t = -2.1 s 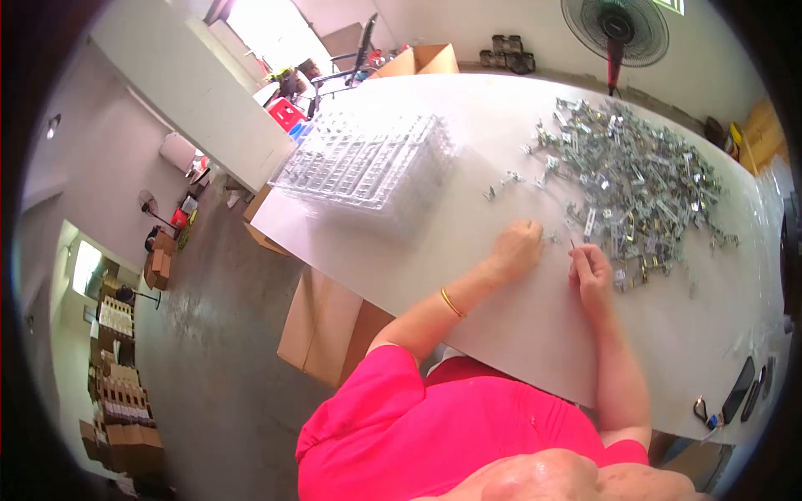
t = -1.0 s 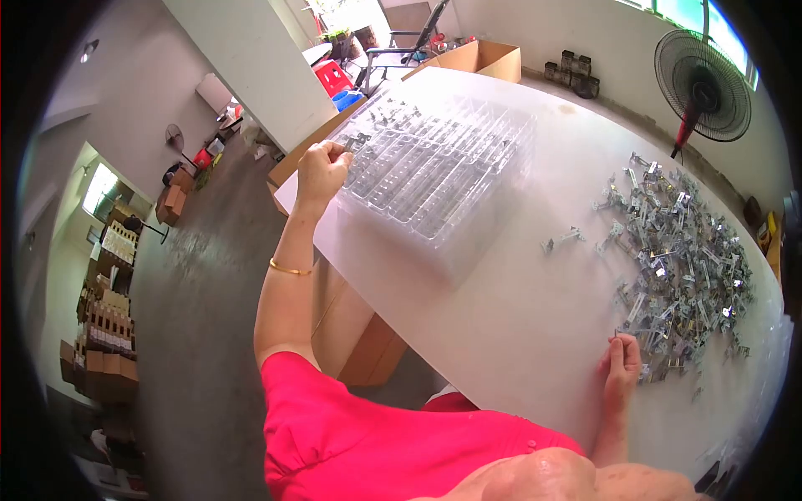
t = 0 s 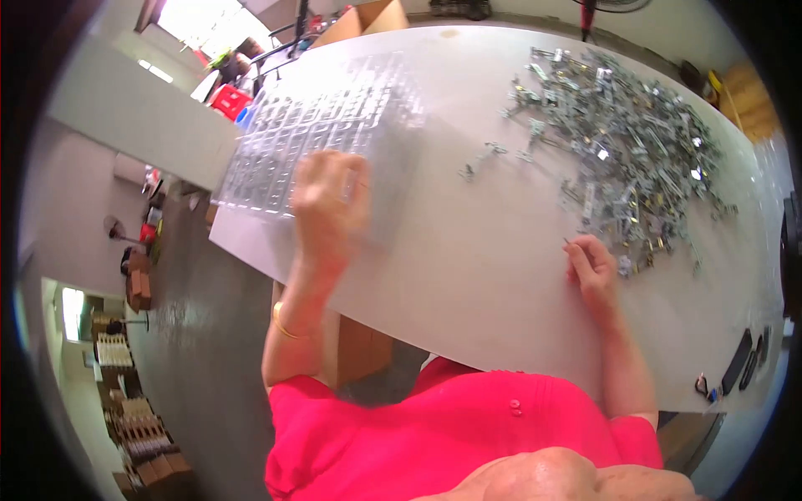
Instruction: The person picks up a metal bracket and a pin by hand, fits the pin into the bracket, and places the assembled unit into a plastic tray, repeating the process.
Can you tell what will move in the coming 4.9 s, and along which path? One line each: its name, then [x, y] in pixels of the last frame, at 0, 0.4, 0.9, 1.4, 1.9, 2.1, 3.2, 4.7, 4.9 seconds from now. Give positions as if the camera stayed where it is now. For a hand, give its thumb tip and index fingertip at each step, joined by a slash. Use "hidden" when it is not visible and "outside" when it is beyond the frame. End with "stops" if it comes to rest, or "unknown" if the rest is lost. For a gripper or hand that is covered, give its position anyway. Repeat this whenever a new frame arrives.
thin metal pin: [568, 242] [564, 244] [564, 244] [584, 233] [586, 232] [565, 230] [558, 226] [552, 223] [549, 219]
silver metal bracket: [481, 159] [492, 149] [503, 198] [539, 219] [530, 212] [527, 219] [541, 219] [542, 226] [545, 230]
left hand: [362, 168]/[360, 166] [488, 156]/[473, 140] [497, 210]/[492, 197] [537, 216]/[553, 205] [533, 204]/[551, 198] [529, 206]/[543, 208] [532, 219]/[538, 208] [533, 220]/[541, 212] [536, 225]/[542, 217]
right hand: [573, 245]/[569, 250] [569, 250]/[565, 256] [569, 251]/[564, 254] [590, 241]/[581, 245] [586, 244]/[579, 245] [571, 241]/[566, 241] [554, 234]/[555, 221] [556, 234]/[551, 231] [561, 233]/[551, 229]

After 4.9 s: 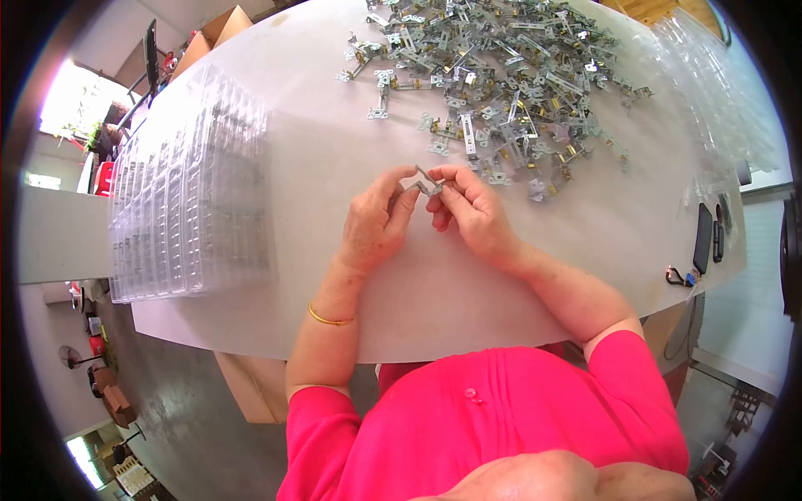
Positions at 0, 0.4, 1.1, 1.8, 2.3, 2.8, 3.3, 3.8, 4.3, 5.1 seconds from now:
thin metal pin: [425, 174] [433, 181] [431, 185] [441, 166] [427, 183] [427, 182] [423, 186] [438, 168] [429, 176] [438, 166]
silver metal bracket: [425, 188] [429, 203] [405, 213] [389, 190] [411, 178] [410, 181] [414, 191] [407, 182] [408, 183] [430, 194]
left hand: [411, 188]/[414, 175] [418, 201]/[412, 198] [387, 176]/[414, 195] [376, 169]/[403, 175] [407, 180]/[417, 199] [406, 180]/[409, 198] [421, 195]/[417, 199] [402, 179]/[411, 202] [402, 181]/[409, 202] [432, 207]/[420, 210]
right hand: [444, 184]/[431, 184] [440, 185]/[433, 192] [437, 200]/[437, 193] [443, 179]/[442, 178] [435, 192]/[433, 195] [437, 192]/[440, 181] [435, 194]/[436, 187] [446, 179]/[446, 181] [438, 184]/[437, 186] [443, 174]/[440, 173]

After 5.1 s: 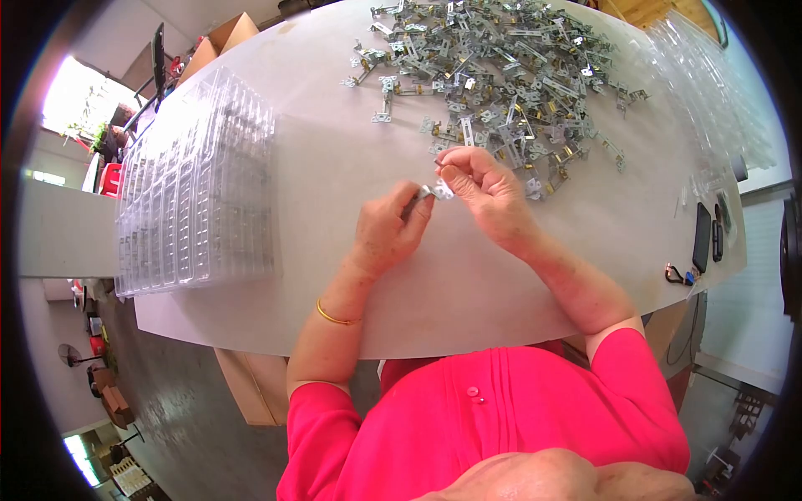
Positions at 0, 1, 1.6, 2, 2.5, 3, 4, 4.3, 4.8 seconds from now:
thin metal pin: [439, 164] [431, 173] [431, 189] [427, 180] stops
silver metal bracket: [431, 192] [423, 166] [430, 169] [399, 164] [391, 178] [388, 179] [131, 160] [142, 156] [152, 156]
left hand: [433, 205]/[422, 207] [423, 192]/[421, 171] [432, 199]/[421, 172] [387, 179]/[389, 184] [382, 173]/[372, 174] [389, 190]/[377, 189] [132, 158]/[127, 166] [141, 161]/[140, 161] [151, 161]/[148, 163]
right hand: [443, 171]/[440, 171] [446, 182]/[444, 175] [445, 192]/[444, 186] [438, 190]/[440, 188] stops

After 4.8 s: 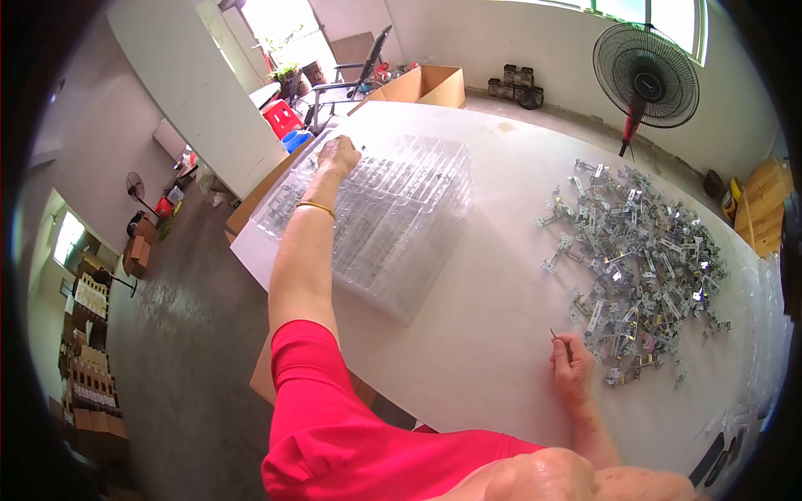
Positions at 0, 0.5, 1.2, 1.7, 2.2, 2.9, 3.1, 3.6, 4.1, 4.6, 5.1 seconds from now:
silver metal bracket: [558, 254] [558, 254] [559, 255] [533, 271] [523, 328] [534, 332] [536, 329] [531, 337] [532, 337] [529, 331] [530, 340]
left hand: [356, 154]/[350, 152] [367, 146]/[361, 146] [555, 275]/[561, 260] [519, 265]/[526, 265] [531, 330]/[527, 313] [540, 324]/[545, 330] [540, 326]/[541, 329] [537, 342]/[539, 330] [535, 329]/[535, 325] [533, 322]/[532, 320] [535, 336]/[531, 333]

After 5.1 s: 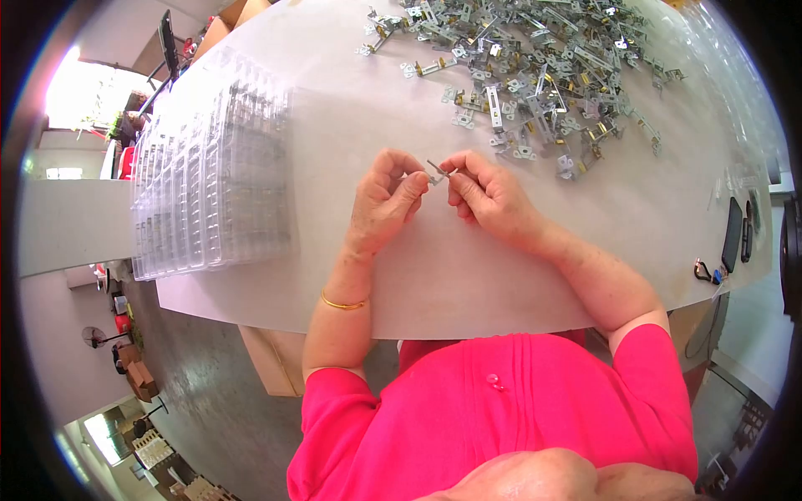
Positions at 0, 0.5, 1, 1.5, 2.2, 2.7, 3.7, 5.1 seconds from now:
silver metal bracket: [427, 180] [439, 201] [417, 198] [415, 190] [413, 171] [423, 168] [418, 167] [431, 179]
left hand: [423, 173]/[418, 173] [444, 199]/[436, 197] [418, 170]/[419, 178] [397, 160]/[423, 167] [407, 166]/[424, 180] [423, 170]/[426, 187] [410, 164]/[423, 187] [436, 188]/[425, 188]

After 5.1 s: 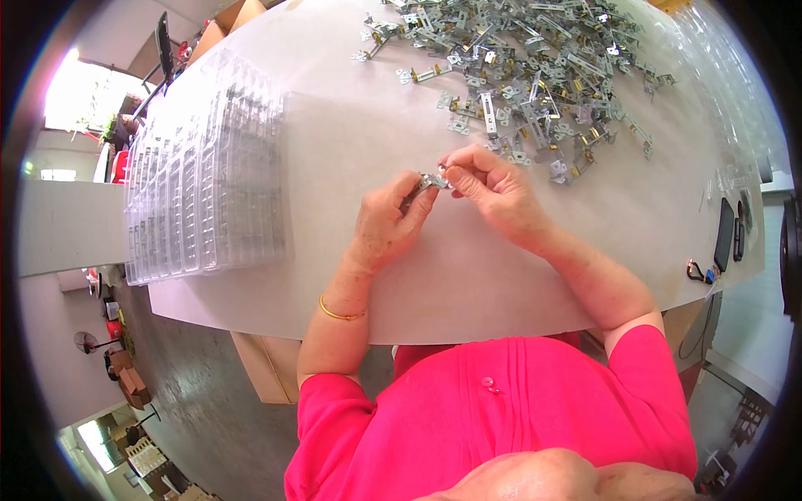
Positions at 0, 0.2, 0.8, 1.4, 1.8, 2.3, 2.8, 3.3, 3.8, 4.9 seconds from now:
silver metal bracket: [427, 184] [426, 193] [429, 157] [424, 156] [408, 163] [404, 165] [398, 165] [396, 163] [393, 163] [391, 157]
left hand: [432, 193]/[421, 193] [436, 197]/[432, 184] [420, 181]/[421, 168] [417, 180]/[412, 166] [396, 170]/[398, 175] [403, 175]/[393, 161] [401, 171]/[393, 165] [396, 170]/[387, 166] [395, 167]/[385, 164] [396, 166]/[387, 159]

